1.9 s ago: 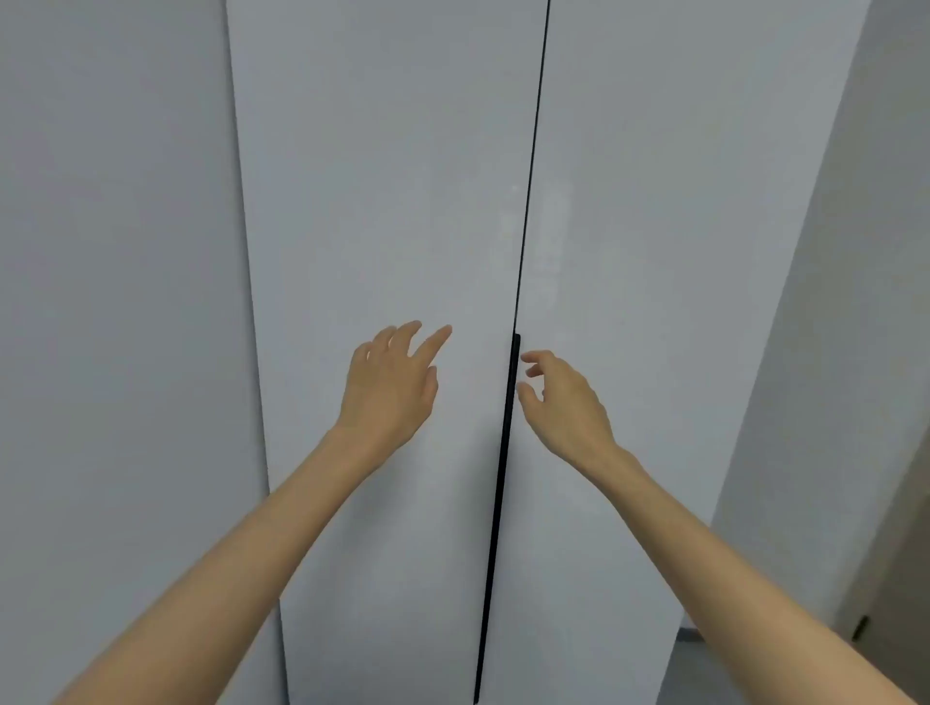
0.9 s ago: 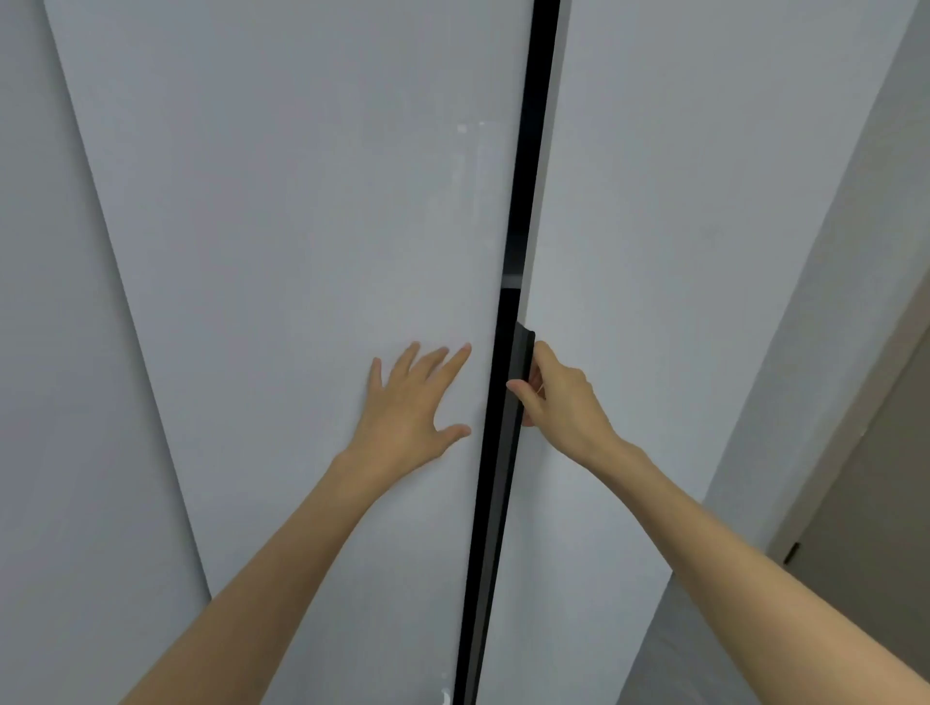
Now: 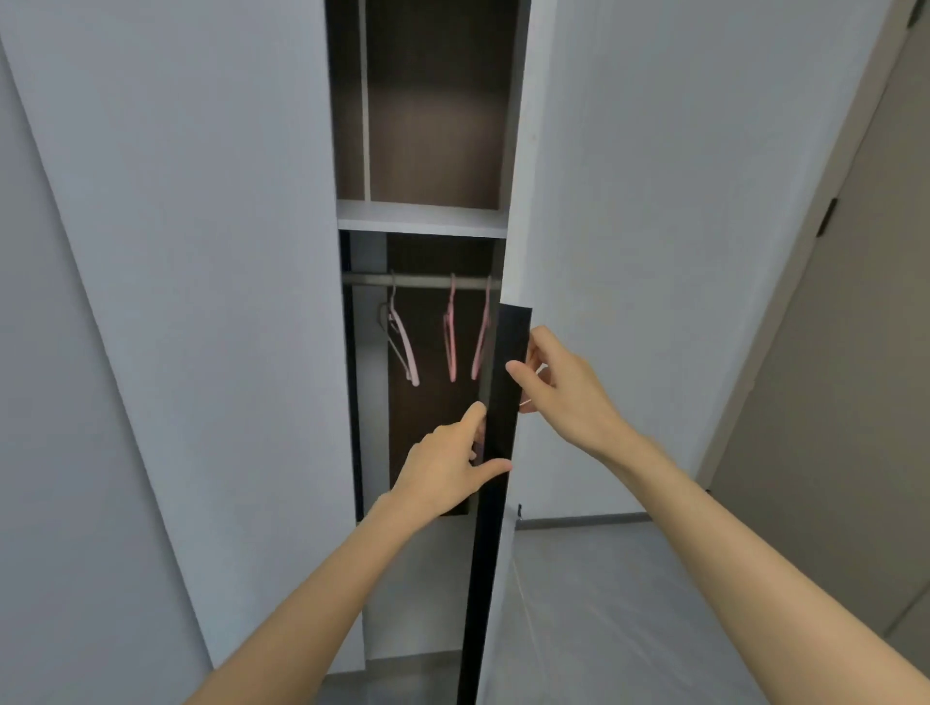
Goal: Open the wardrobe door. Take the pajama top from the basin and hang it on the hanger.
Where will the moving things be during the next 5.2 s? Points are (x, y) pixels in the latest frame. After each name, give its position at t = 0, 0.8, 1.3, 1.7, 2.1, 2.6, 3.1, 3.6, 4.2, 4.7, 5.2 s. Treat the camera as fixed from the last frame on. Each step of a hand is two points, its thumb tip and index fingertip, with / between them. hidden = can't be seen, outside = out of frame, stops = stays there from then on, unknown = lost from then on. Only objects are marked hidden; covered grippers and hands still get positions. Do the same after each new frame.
white wardrobe door with black handle: (511, 327) (583, 348) (611, 340) (611, 340) (611, 340) (611, 340) hidden hidden hidden hidden hidden
plain white wardrobe door: (225, 320) (225, 320) (225, 320) (225, 320) (225, 320) (226, 313) (193, 320) outside outside outside outside
left hand: (513, 461)/(489, 421) (624, 459)/(611, 422) (365, 380)/(340, 348) (338, 345)/(292, 291) (356, 334)/(294, 290) (348, 341)/(289, 295) (297, 386)/(230, 326) (68, 474)/(9, 405) outside outside outside
right hand: (508, 359)/(522, 364) (699, 391)/(712, 367) (470, 365)/(464, 350) (357, 289)/(358, 271) (328, 257)/(333, 246) (321, 258)/(330, 251) (244, 280)/(259, 276) outside outside outside outside

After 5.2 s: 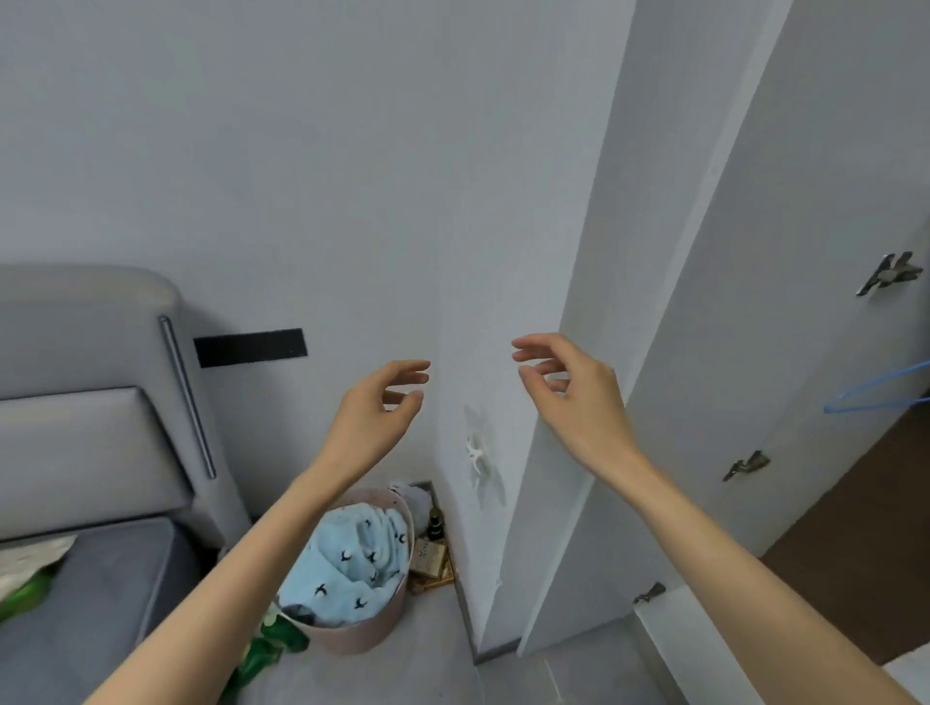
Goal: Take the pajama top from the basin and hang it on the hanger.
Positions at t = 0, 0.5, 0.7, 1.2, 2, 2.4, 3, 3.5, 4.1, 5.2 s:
light blue fleece pajama top: (349, 564) (349, 564) (349, 564) (349, 564) (336, 560) (324, 522) (303, 394) (324, 491) (450, 642) (557, 652)
left hand: (417, 390)/(431, 361) (234, 515)/(243, 482) (183, 535)/(193, 507) (214, 481)/(224, 469) (278, 492)/(284, 483) (275, 454)/(284, 445) (243, 488)/(269, 403) (250, 387)/(246, 384) (452, 428)/(448, 353) (641, 467)/(621, 473)
right hand: (525, 368)/(511, 346) (375, 480)/(362, 466) (334, 499)/(327, 486) (322, 508)/(331, 505) (336, 527)/(337, 528) (327, 462)/(325, 466) (304, 271)/(298, 277) (332, 359)/(338, 356) (554, 461)/(527, 451) (693, 666)/(756, 589)

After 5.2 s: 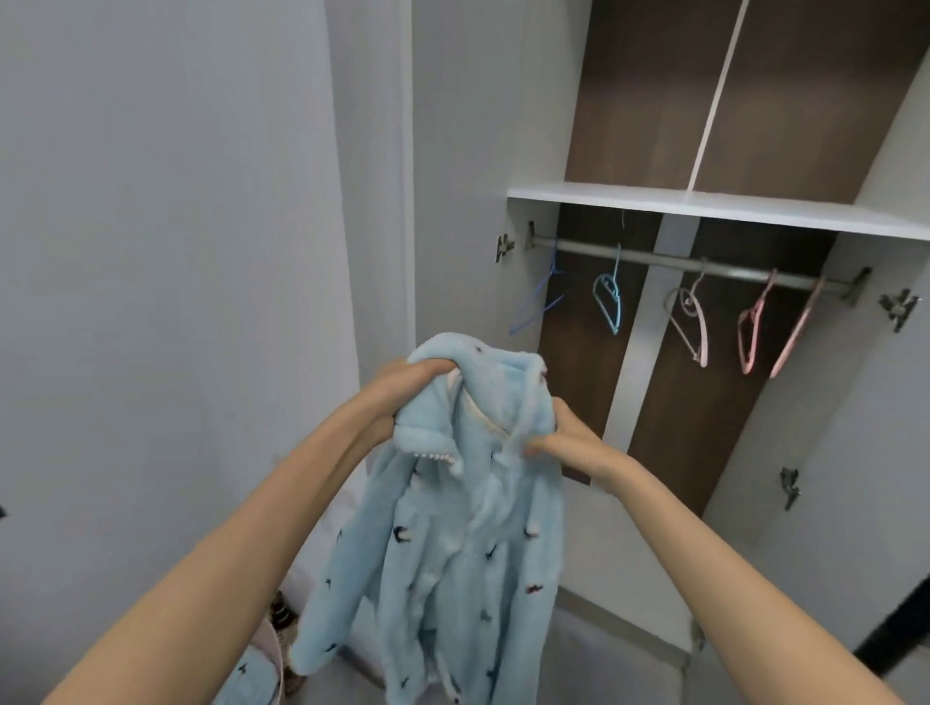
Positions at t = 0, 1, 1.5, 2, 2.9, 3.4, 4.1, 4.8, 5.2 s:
light blue fleece pajama top: (458, 523) (495, 479) (540, 413) (551, 356) (543, 366) (525, 400) (545, 454) (585, 505) (580, 474)
light blue plastic hanger: (609, 297) (609, 297) (609, 297) (610, 284) (624, 294) (583, 333) (621, 389) (721, 468) (704, 473)
left hand: (457, 362)/(449, 373) (478, 363)/(470, 377) (536, 323)/(534, 326) (545, 300)/(544, 302) (556, 309)/(543, 306) (562, 342)/(548, 297) (600, 366)/(591, 371) (592, 405)/(579, 402) (640, 400)/(635, 394)
right hand: (519, 450)/(524, 404) (580, 367)/(571, 365) (599, 355)/(595, 344) (607, 302)/(624, 292) (645, 297)/(644, 297) (629, 337)/(624, 340) (615, 369)/(616, 371) (726, 429)/(731, 462) (703, 444)/(714, 482)

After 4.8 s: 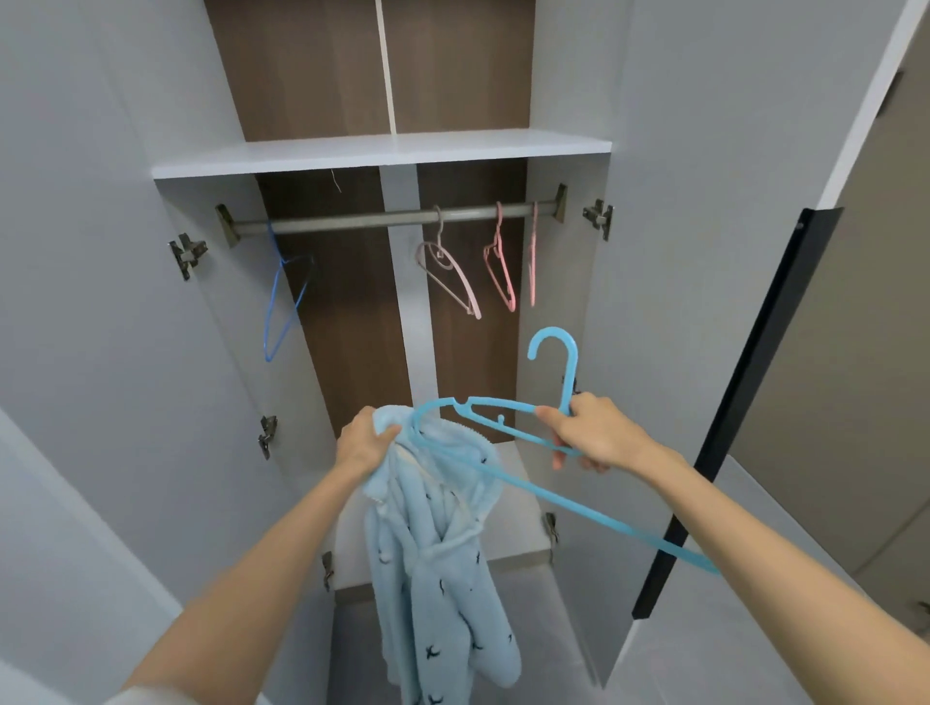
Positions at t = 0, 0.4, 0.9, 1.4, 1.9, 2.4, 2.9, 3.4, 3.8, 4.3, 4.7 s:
light blue fleece pajama top: (436, 552) (418, 531) (438, 487) (458, 447) (418, 442) (400, 452) (406, 463) (347, 435) (334, 457) (359, 468) (373, 474)
light blue plastic hanger: (552, 451) (540, 465) (512, 431) (540, 402) (531, 447) (519, 445) (470, 372) (415, 309) (388, 316) (345, 351) (389, 378)
left hand: (395, 425)/(378, 426) (443, 402)/(435, 394) (444, 330)/(452, 323) (361, 281)/(369, 303) (353, 227)/(356, 255) (302, 230)/(309, 224) (399, 331)/(404, 334) (335, 288)/(353, 294) (303, 300)/(322, 298) (267, 353)/(286, 345) (321, 373)/(335, 372)
right hand: (540, 407)/(558, 439) (526, 432)/(552, 470) (500, 377)/(511, 417) (540, 338)/(538, 396) (529, 393)/(525, 398) (499, 367)/(500, 383) (471, 341)/(476, 354) (423, 404)/(447, 391) (412, 431)/(425, 409) (477, 386)/(474, 384) (471, 347)/(461, 338)

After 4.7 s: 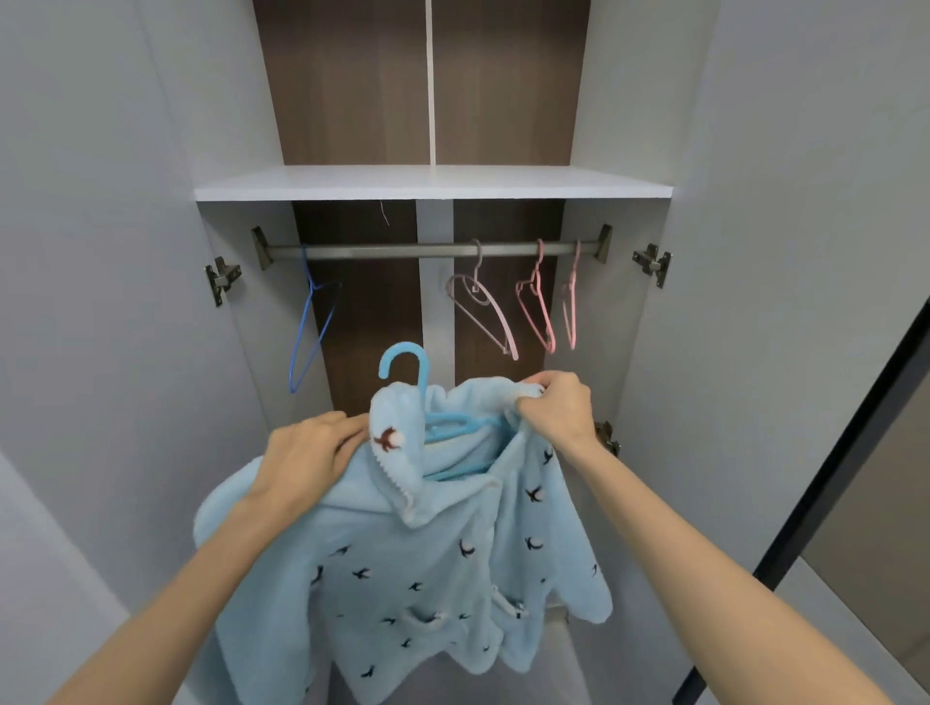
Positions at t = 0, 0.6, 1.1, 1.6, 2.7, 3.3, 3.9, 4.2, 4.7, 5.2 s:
light blue fleece pajama top: (414, 545) (445, 509) (459, 548) (502, 544) (507, 570) (465, 558) (463, 555) (470, 560) (450, 541) (471, 508)
light blue plastic hanger: (436, 433) (471, 382) (484, 370) (519, 404) (492, 432) (489, 427) (461, 432) (472, 436) (432, 399) (431, 385)
left hand: (364, 425)/(377, 423) (387, 384)/(390, 372) (431, 396)/(440, 388) (369, 387)/(371, 402) (470, 404)/(481, 394) (460, 400)/(468, 415) (431, 403)/(445, 412) (451, 405)/(460, 411) (415, 369)/(416, 374) (411, 366)/(421, 376)
right hand: (527, 402)/(514, 391) (529, 367)/(543, 324) (490, 403)/(495, 391) (540, 373)/(550, 361) (516, 395)/(525, 377) (562, 357)/(565, 387) (511, 385)/(524, 431) (524, 380)/(541, 391) (570, 426)/(575, 431) (621, 332)/(599, 323)

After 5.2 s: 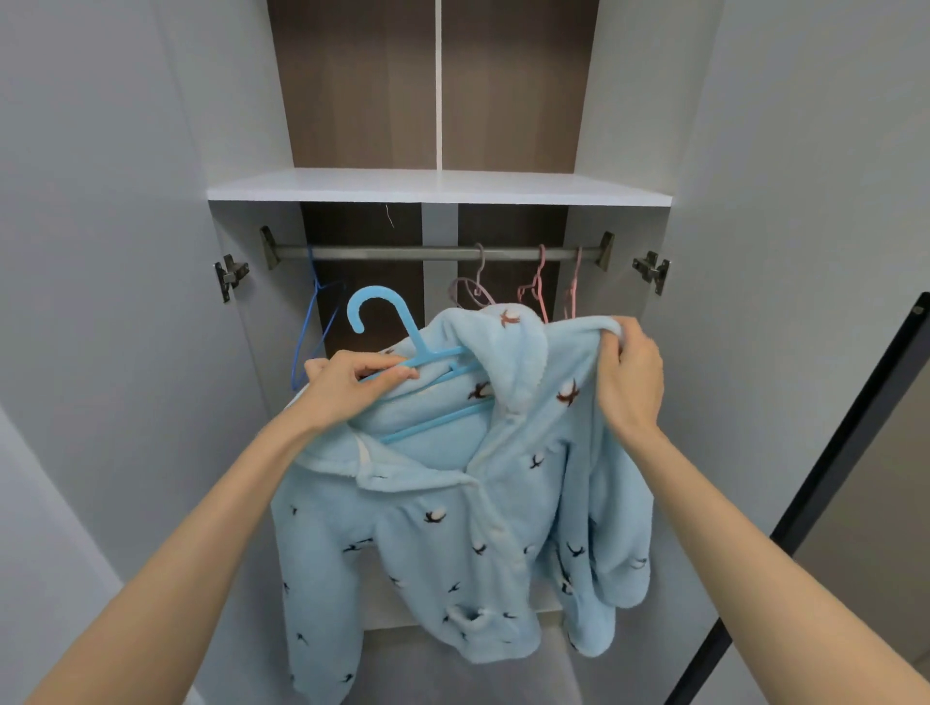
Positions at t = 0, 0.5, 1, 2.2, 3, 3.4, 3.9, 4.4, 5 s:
light blue fleece pajama top: (465, 501) (447, 550) (459, 551) (509, 567) (505, 542) (523, 545) (497, 553) (457, 548) (485, 551)
light blue plastic hanger: (429, 381) (470, 424) (495, 423) (516, 443) (553, 426) (527, 423) (522, 432) (492, 436) (488, 417)
left hand: (410, 362)/(420, 372) (456, 398)/(456, 418) (407, 386)/(372, 362) (399, 398)/(404, 394) (354, 387)/(364, 416) (454, 377)/(462, 355) (470, 423)/(487, 393) (449, 424)/(462, 390) (430, 419)/(435, 399)
right hand: (615, 334)/(594, 326) (492, 410)/(485, 394) (505, 406)/(513, 418) (519, 423)/(535, 445) (549, 387)/(579, 430) (519, 394)/(554, 428) (550, 406)/(534, 409) (547, 414)/(526, 416) (528, 429)/(518, 386)

